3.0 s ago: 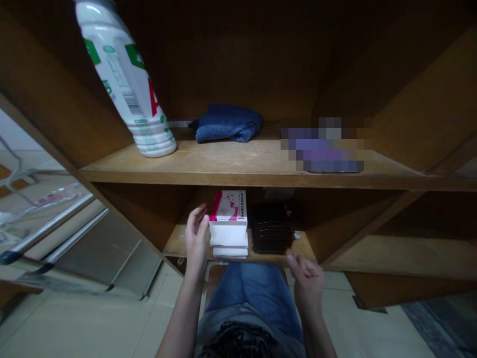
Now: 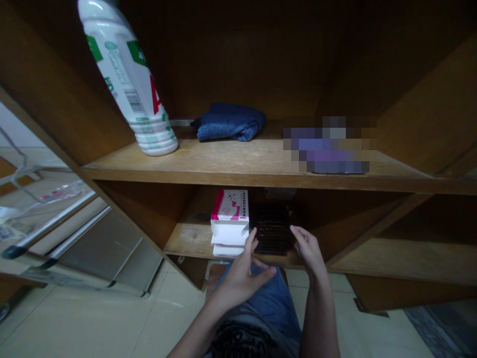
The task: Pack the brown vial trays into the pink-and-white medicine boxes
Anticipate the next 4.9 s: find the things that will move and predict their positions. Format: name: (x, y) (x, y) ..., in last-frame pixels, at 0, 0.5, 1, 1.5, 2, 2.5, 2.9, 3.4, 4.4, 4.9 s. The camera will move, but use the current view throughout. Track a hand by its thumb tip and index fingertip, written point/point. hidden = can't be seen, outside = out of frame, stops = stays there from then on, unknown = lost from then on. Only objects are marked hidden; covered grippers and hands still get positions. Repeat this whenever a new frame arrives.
stack of brown vial trays: (273, 225) (274, 225) (278, 224) (266, 221) (248, 220) (246, 245) (249, 248) (246, 229) (246, 231) (249, 261)
left hand: (273, 270)/(253, 229) (275, 264)/(254, 226) (276, 266)/(255, 223) (251, 237)/(237, 214) (235, 233)/(228, 209) (233, 231)/(239, 218) (235, 231)/(243, 219) (244, 227)/(228, 202) (250, 243)/(235, 212) (242, 253)/(243, 223)

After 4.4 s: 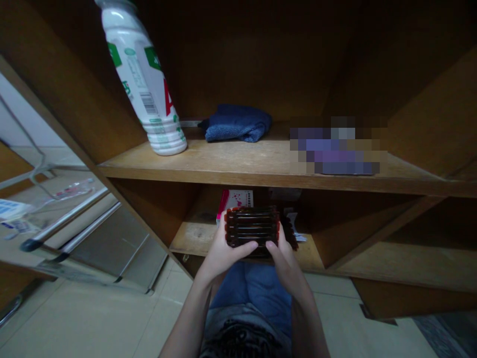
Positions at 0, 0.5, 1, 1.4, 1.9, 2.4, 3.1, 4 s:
stack of brown vial trays: (253, 231) (256, 259) (258, 256) (253, 238) (254, 236) (255, 233) (269, 248) (269, 245)
folded white paper leaflet: hidden (292, 218) (292, 218) (292, 218) (292, 218) (292, 218) (297, 219) (280, 238)
left hand: (257, 242)/(241, 211) (248, 251)/(249, 222) (249, 246)/(251, 222) (259, 253)/(246, 210) (258, 240)/(250, 220) (258, 237)/(252, 224) (273, 255)/(263, 228) (278, 261)/(270, 232)
right hand: (267, 237)/(271, 210) (270, 264)/(264, 229) (261, 260)/(267, 222) (257, 255)/(266, 215) (303, 219)/(298, 205) (298, 214)/(293, 213) (310, 211)/(304, 210) (286, 258)/(285, 259)

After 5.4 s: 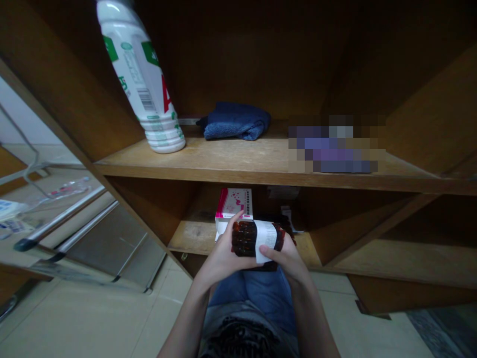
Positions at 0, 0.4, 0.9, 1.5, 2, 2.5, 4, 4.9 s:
stack of brown vial trays: (258, 243) (253, 243) (251, 247) (242, 268) (230, 256) (238, 245) (239, 240) (237, 240)
folded white paper leaflet: (265, 241) (260, 236) (258, 239) (254, 246) (235, 236) (243, 227) (245, 223) (247, 223)
left hand: (262, 264)/(242, 211) (257, 254)/(247, 224) (253, 256)/(247, 225) (216, 225)/(208, 212) (214, 233)/(220, 217) (212, 226)/(217, 216) (216, 222)/(219, 217) (218, 223)/(221, 220)
right hand: (258, 247)/(259, 228) (257, 246)/(256, 228) (256, 256)/(254, 236) (254, 260)/(246, 243) (237, 241)/(230, 254) (244, 233)/(235, 247) (247, 240)/(244, 242) (249, 245)/(259, 231)

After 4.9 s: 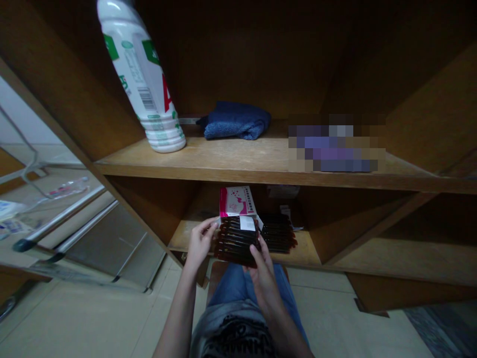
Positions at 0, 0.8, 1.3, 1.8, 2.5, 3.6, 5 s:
stack of brown vial trays: (238, 240) (238, 235) (242, 228) (241, 221) hidden hidden hidden
pink-and-white medicine box: (238, 202) (238, 203) (239, 204) (240, 204) (239, 205) (240, 205) (188, 230)
left hand: (219, 223)/(221, 219) (218, 224)/(222, 219) (220, 223)/(222, 219) (220, 223)/(222, 220) (235, 244)/(230, 230) (238, 219)/(226, 201) (181, 236)/(174, 230)
right hand: (250, 245)/(260, 230) (240, 252)/(253, 218) (245, 238)/(261, 216) (242, 220)/(260, 197) (278, 227)/(266, 218) (258, 218)/(259, 215) (196, 266)/(206, 231)

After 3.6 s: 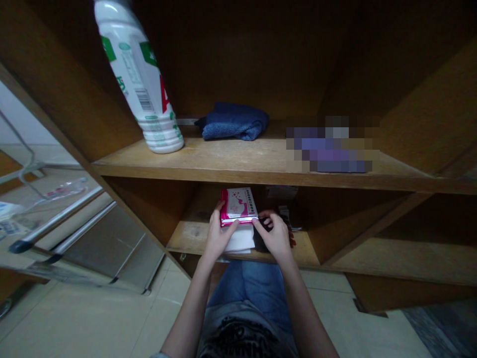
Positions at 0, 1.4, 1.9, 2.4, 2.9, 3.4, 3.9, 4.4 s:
pink-and-white medicine box: (238, 206) (186, 230) (195, 243) (204, 235) (206, 233) (202, 234) stops
left hand: (236, 219)/(224, 202) (179, 237)/(172, 231) (189, 249)/(181, 241) (198, 240)/(192, 230) (200, 240)/(194, 231) (193, 241)/(190, 231) (194, 240)/(190, 231) (244, 243)/(241, 231)
right hand: (256, 219)/(257, 216) (194, 267)/(204, 231) (206, 284)/(210, 252) (218, 262)/(217, 247) (231, 259)/(235, 241) (230, 261)/(234, 243) (226, 266)/(232, 241) (280, 243)/(283, 261)

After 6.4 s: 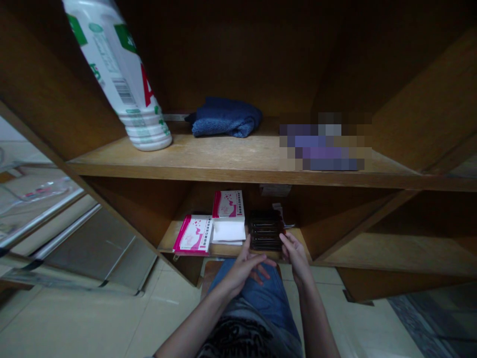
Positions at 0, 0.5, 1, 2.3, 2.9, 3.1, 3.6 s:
stack of brown vial trays: (266, 230) (254, 218) (246, 226) (238, 221) (242, 230) (241, 223) (226, 220)
left hand: (266, 254)/(248, 234) (251, 233)/(232, 213) (241, 229)/(231, 210) (236, 227)/(234, 215) (240, 244)/(238, 218) (239, 237)/(234, 216) (218, 215)/(219, 208)
right hand: (280, 234)/(281, 236) (263, 232)/(268, 219) (256, 231)/(249, 214) (251, 232)/(250, 228) (252, 240)/(251, 219) (249, 237)/(249, 226) (282, 204)/(279, 197)

